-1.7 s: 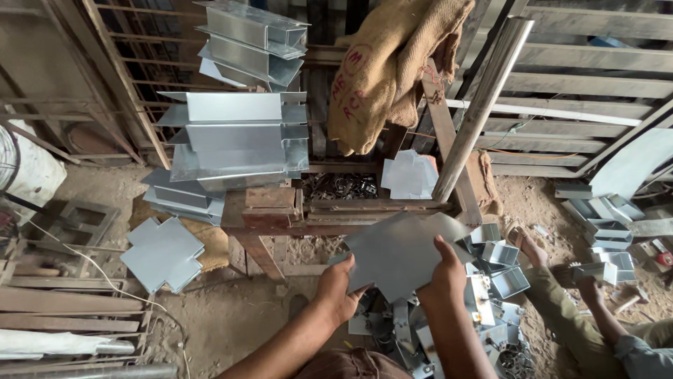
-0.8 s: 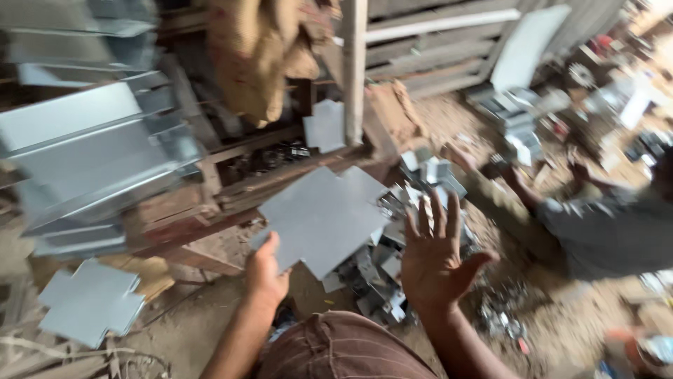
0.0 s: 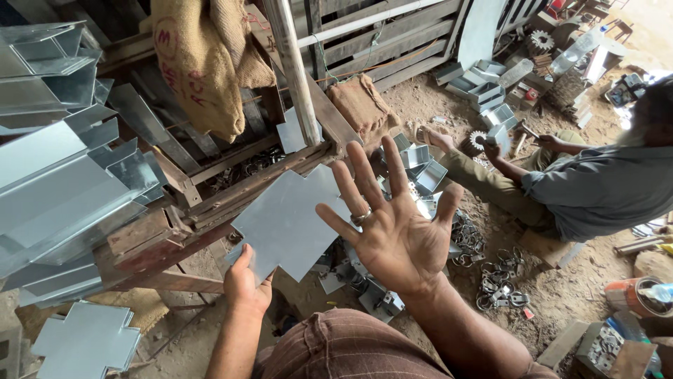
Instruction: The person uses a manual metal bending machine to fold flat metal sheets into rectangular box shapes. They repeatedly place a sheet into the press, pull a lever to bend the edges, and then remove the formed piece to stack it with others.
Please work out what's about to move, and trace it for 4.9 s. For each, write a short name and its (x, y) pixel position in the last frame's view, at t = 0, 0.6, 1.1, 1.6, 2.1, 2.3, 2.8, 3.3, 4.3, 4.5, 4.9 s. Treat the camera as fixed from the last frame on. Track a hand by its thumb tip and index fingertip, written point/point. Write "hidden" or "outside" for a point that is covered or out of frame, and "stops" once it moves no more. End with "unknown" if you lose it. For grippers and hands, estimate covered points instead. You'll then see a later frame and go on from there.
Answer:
notched metal sheet: (294, 221) (297, 220) (294, 219) (292, 223) (298, 224) (301, 223) (304, 218) (308, 219) (311, 215) stops
left hand: (244, 245)/(253, 237) (246, 245)/(256, 237) (247, 243)/(256, 236) (247, 246)/(255, 240) (252, 245)/(258, 241) (258, 244)/(263, 239) (260, 242)/(268, 239) (263, 243)/(270, 241) (271, 243)/(279, 243) (274, 245)/(280, 243) (275, 236)/(280, 242)
right hand: (467, 179)/(385, 137) (421, 185)/(374, 203) (483, 195)/(386, 144) (495, 199)/(379, 140) (396, 305)/(355, 263) (380, 230)/(356, 238) (348, 194)/(336, 203) (342, 196)/(336, 205) (342, 188)/(340, 199) stops

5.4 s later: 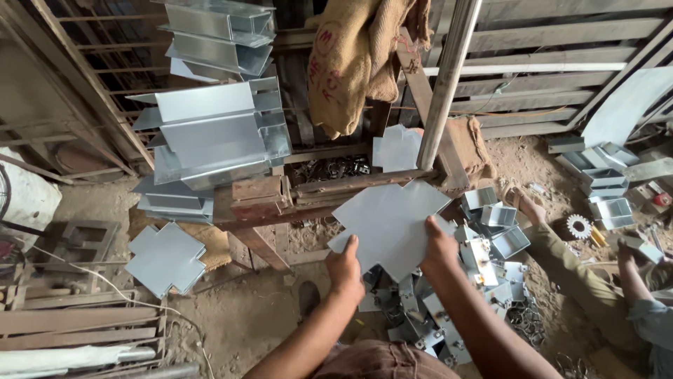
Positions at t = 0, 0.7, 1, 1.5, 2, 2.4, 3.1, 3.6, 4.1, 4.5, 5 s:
notched metal sheet: (392, 228) (390, 232) (385, 222) (379, 218) (376, 236) (376, 236) (376, 236) (376, 236) (376, 236) (376, 236) (374, 221)
left hand: (353, 237)/(352, 235) (346, 238)/(347, 235) (338, 211)/(341, 213) (317, 223)/(323, 232) outside/(443, 324) outside/(501, 346) outside/(480, 356) outside/(473, 354) outside/(466, 361) (362, 284)/(346, 249) (314, 227)/(325, 230)
right hand: (429, 217)/(422, 224) (426, 224)/(417, 227) (417, 228)/(404, 233) (551, 300)/(484, 238) (583, 318)/(480, 252) (574, 340)/(470, 279) (549, 330)/(448, 274) (540, 322)/(440, 265) (537, 311)/(437, 258) (517, 271)/(459, 229) (547, 64)/(548, 52)

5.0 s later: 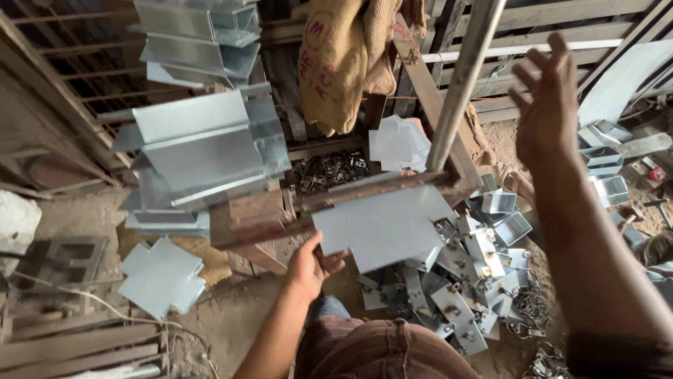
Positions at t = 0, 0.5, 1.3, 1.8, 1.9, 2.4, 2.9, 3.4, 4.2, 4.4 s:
steel pipe lever of the bending machine: (464, 76) (479, 63) (536, 128) (555, 142) stops
left hand: (319, 232)/(330, 234) (336, 227)/(342, 225) (329, 215)/(327, 215) (332, 217)/(328, 214) (332, 220)/(330, 217) (335, 224)/(334, 224) stops
right hand: (563, 49)/(558, 35) outside outside/(616, 85) (440, 188)/(448, 179) (441, 187)/(459, 178) (430, 199)/(435, 206) (431, 207)/(424, 213) (425, 203)/(419, 206) stops

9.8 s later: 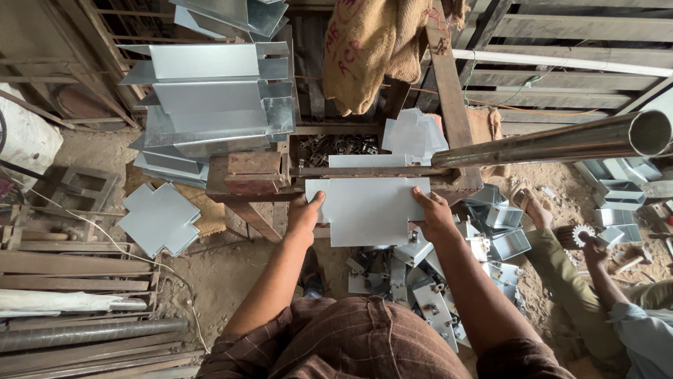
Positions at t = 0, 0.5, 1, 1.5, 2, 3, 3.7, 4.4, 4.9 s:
notched metal sheet: (368, 203) (369, 202) (365, 202) (366, 200) (366, 200) (368, 207) (397, 159) (385, 160) (385, 174)
steel pipe lever of the bending machine: (549, 145) (549, 145) (549, 145) (546, 165) (469, 266) (454, 260) (500, 62) stops
left hand: (323, 193)/(323, 193) (323, 194)/(324, 193) (314, 210)/(304, 214) (549, 210)/(533, 132) (488, 356)/(510, 352) (382, 238)/(393, 211) (415, 132)/(407, 129) (402, 148)/(394, 132) (388, 168)/(375, 135)
right hand: (418, 189)/(414, 192) (417, 188)/(414, 191) (553, 138)/(527, 139) (656, 146)/(600, 147) (508, 343)/(489, 336) (456, 315)/(466, 307) (458, 186)/(465, 172) (421, 176)/(427, 173) (415, 202)/(423, 192)

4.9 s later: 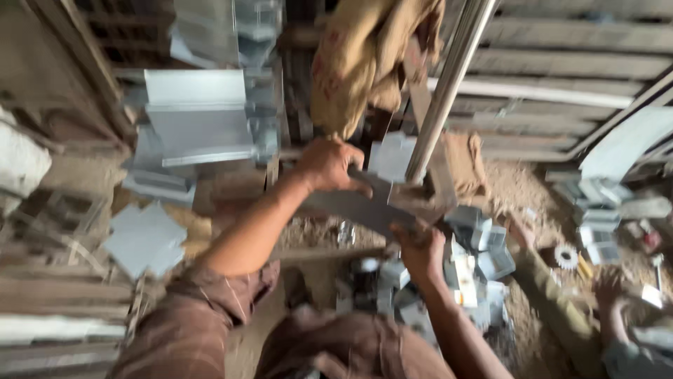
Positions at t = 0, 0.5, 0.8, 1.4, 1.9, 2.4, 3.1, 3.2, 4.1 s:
notched metal sheet: (363, 202) (349, 230) (342, 196) (335, 217) (337, 218) (343, 228) (368, 252) (367, 253) (368, 243)
left hand: (366, 197)/(354, 166) (291, 240)/(277, 235) (317, 257)/(327, 237) (326, 251)/(332, 244) (332, 256)/(332, 246) (327, 268)/(330, 248) (322, 263)/(325, 261) (320, 261)/(324, 260) (320, 253)/(331, 259)
right hand: (395, 229)/(402, 220) (387, 243)/(392, 246) (362, 235)/(355, 234) (372, 259)/(373, 255) (396, 270)/(396, 266) (411, 257)/(400, 245) (429, 248)/(397, 243) (435, 249)/(398, 244) (418, 224)/(406, 221)

